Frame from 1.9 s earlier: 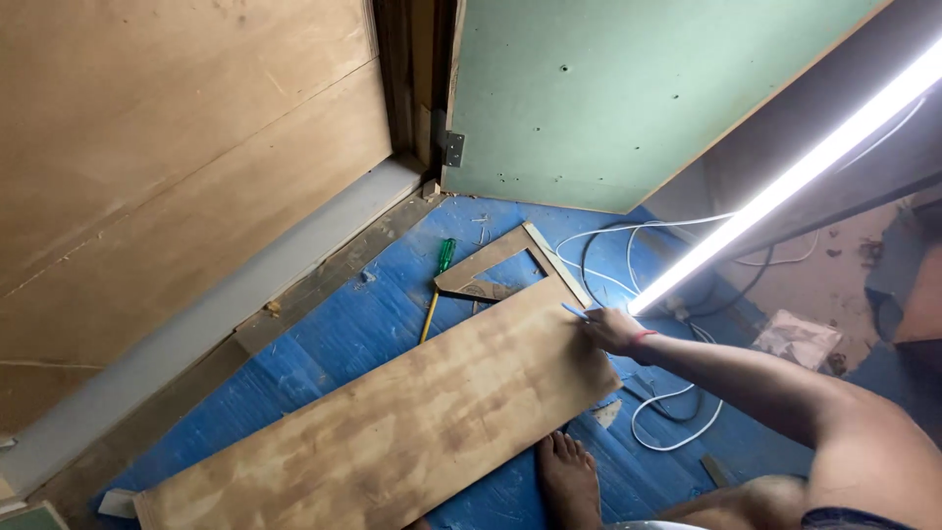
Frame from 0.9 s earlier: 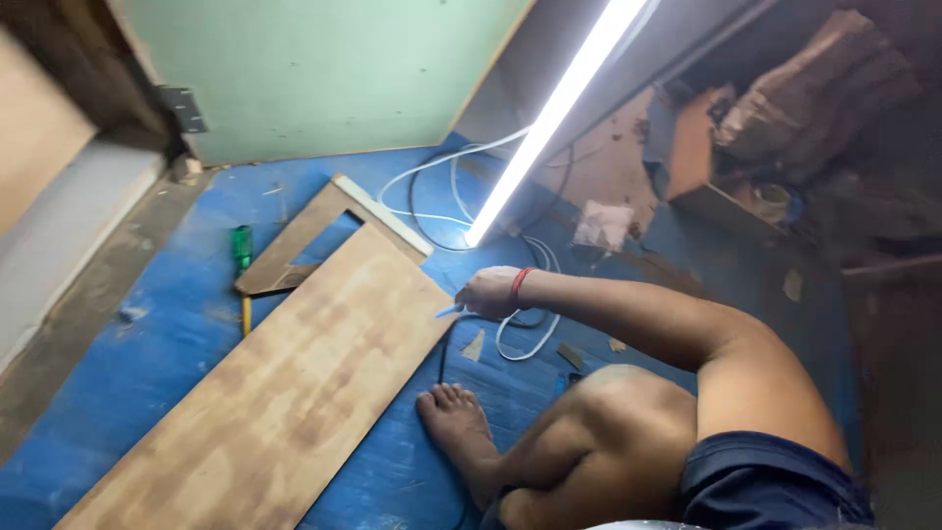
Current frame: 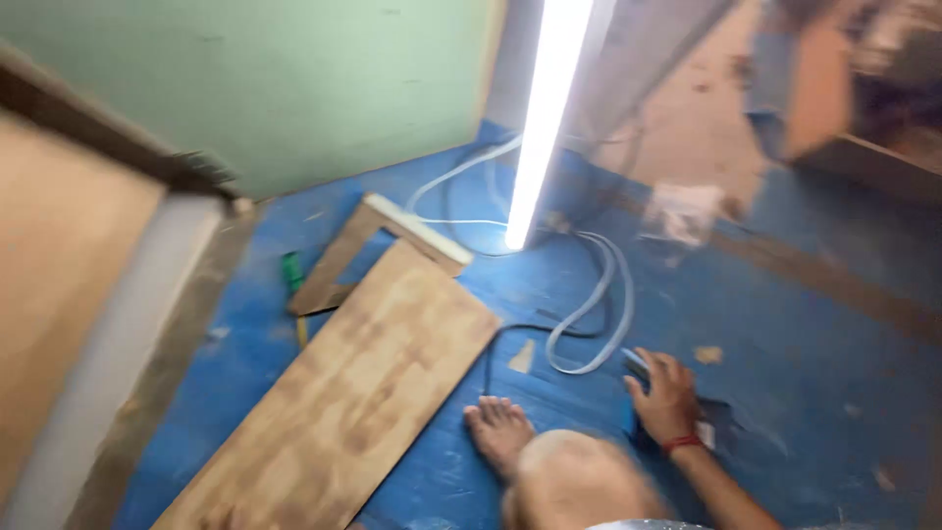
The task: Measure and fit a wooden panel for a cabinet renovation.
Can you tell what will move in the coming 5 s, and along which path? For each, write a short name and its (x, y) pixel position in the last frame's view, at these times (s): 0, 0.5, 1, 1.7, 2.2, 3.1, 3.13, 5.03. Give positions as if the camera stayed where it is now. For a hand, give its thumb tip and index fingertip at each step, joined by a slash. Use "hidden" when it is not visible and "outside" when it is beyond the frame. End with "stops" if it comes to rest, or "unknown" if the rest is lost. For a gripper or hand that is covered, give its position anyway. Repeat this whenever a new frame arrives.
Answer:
long plywood panel: (331, 412) (331, 412) (331, 412) (331, 412) (331, 412) (396, 529) (400, 527) hidden
blue pen: (637, 361) hidden hidden hidden hidden (362, 369) (364, 374) outside
small green laminate spacer: hidden hidden hidden hidden hidden (311, 397) (311, 397) outside
left hand: (364, 434)/(364, 421) (322, 525)/(297, 515) outside outside outside outside outside unknown

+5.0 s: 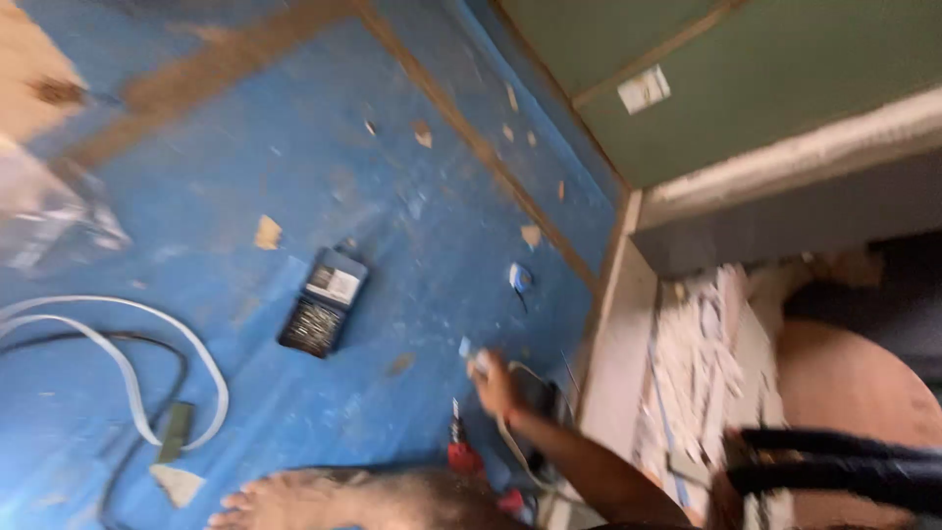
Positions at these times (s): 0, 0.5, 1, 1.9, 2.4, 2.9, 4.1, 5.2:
blue pen: (468, 350) (538, 281) (504, 300) hidden hidden (76, 484) hidden outside
blue and white tape measure: (520, 277) (521, 279) (500, 300) hidden hidden outside hidden outside
small green laminate spacer: (480, 364) (530, 283) (500, 307) hidden hidden outside hidden hidden
right hand: (472, 368)/(473, 364) (527, 286)/(530, 289) (505, 312)/(509, 306) outside unknown

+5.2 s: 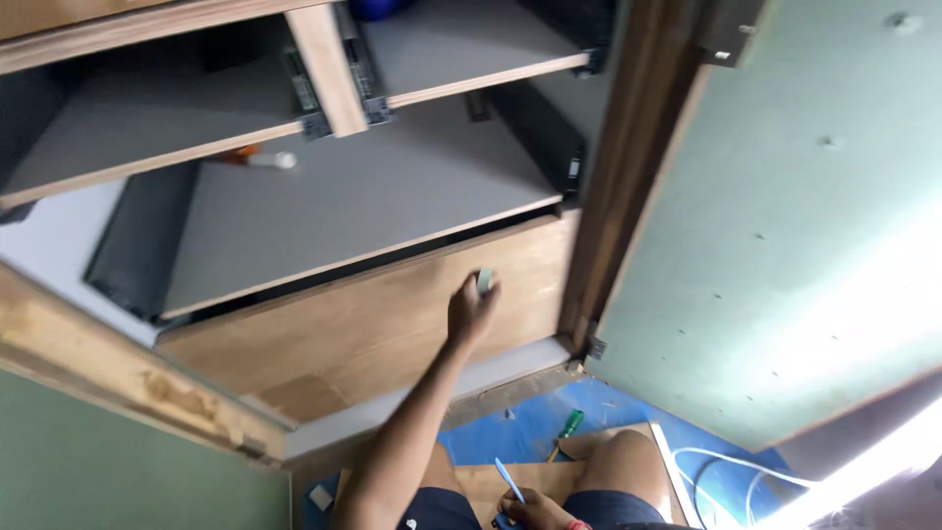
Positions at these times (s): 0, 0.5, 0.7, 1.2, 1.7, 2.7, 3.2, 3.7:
small green laminate spacer: (484, 281) (547, 213) (548, 212) (565, 334) (551, 297) hidden hidden hidden
small wooden block: (568, 211) (568, 211) (564, 200) (568, 346) (565, 418) stops
left hand: (500, 284)/(492, 282) (568, 218)/(552, 207) (571, 211)/(556, 202) (578, 340)/(563, 331) (546, 304)/(544, 302) (557, 227)/(553, 214) (562, 222)/(560, 213) (566, 228)/(562, 212)

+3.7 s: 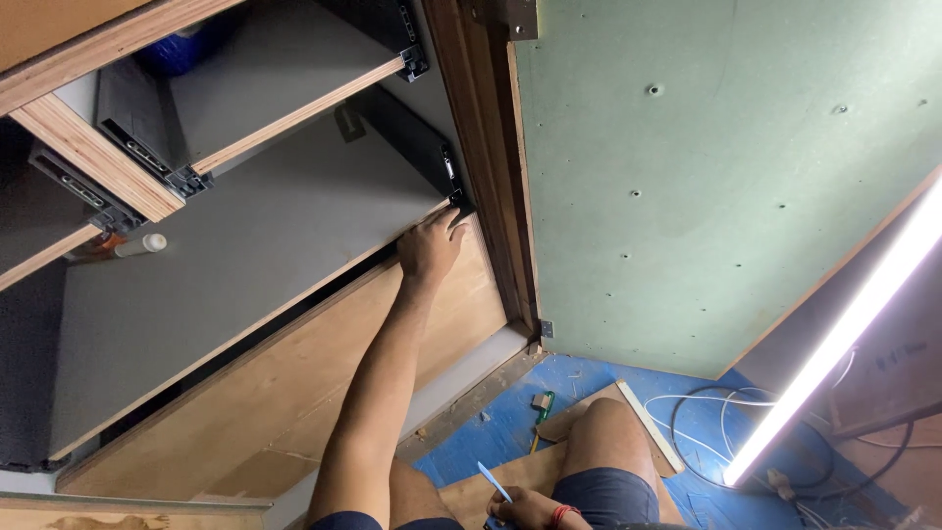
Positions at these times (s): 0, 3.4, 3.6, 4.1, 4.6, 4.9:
blue pen: (495, 483) hidden (831, 480) (830, 497) outside (864, 492)
blue and white tape measure: (497, 523) (776, 502) (769, 512) outside outside (807, 528)
left hand: (463, 230)/(454, 214) (450, 472)/(457, 444) (462, 470)/(462, 440) (466, 431)/(466, 423) (396, 382)/(402, 377) (414, 346)/(412, 341)

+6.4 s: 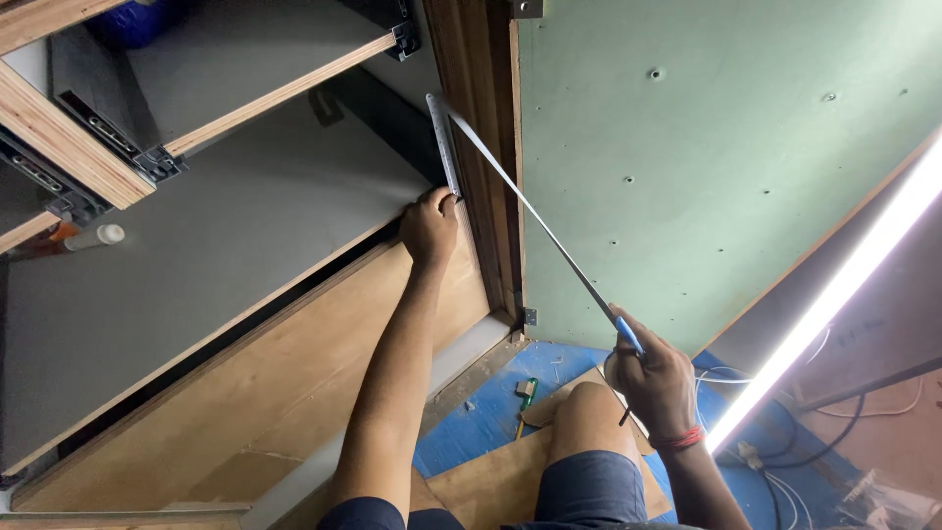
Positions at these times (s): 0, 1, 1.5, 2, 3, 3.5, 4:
blue pen: (629, 336) (669, 407) (654, 432) (645, 471) (619, 489) (617, 490) (664, 523)
blue and white tape measure: (620, 368) (675, 433) (655, 453) (642, 485) (614, 507) (612, 510) outside
right hand: (620, 333)/(616, 314) (671, 413)/(658, 357) (658, 442)/(644, 382) (646, 472)/(638, 418) (618, 488)/(606, 436) (616, 490)/(605, 439) (665, 512)/(647, 462)

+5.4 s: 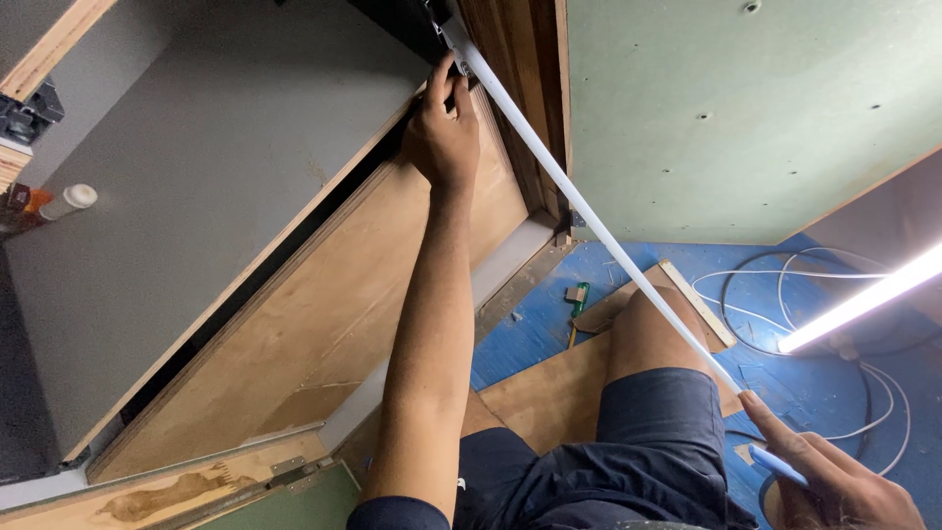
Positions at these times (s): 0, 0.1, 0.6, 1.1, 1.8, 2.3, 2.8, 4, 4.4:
blue pen: (779, 465) (779, 464) (777, 460) (774, 450) (795, 444) (784, 420) (840, 452) (677, 394) (765, 440)
blue and white tape measure: (777, 501) (778, 501) (775, 500) (774, 495) (803, 498) (799, 441) (811, 507) (670, 425) (743, 464)
left hand: (460, 82)/(448, 54) (459, 81)/(447, 54) (459, 82)/(447, 56) (460, 81)/(446, 54) (454, 78)/(440, 59) (485, 258)/(484, 260) (531, 375)/(531, 359) (633, 345)/(624, 343) (657, 300)/(650, 299)
right hand: (779, 468)/(758, 404) (774, 470)/(759, 403) (775, 478)/(754, 405) (774, 453)/(756, 397) (783, 455)/(778, 391) (782, 428)/(764, 414) (816, 460)/(790, 463) (666, 396)/(656, 408) (741, 432)/(738, 442)

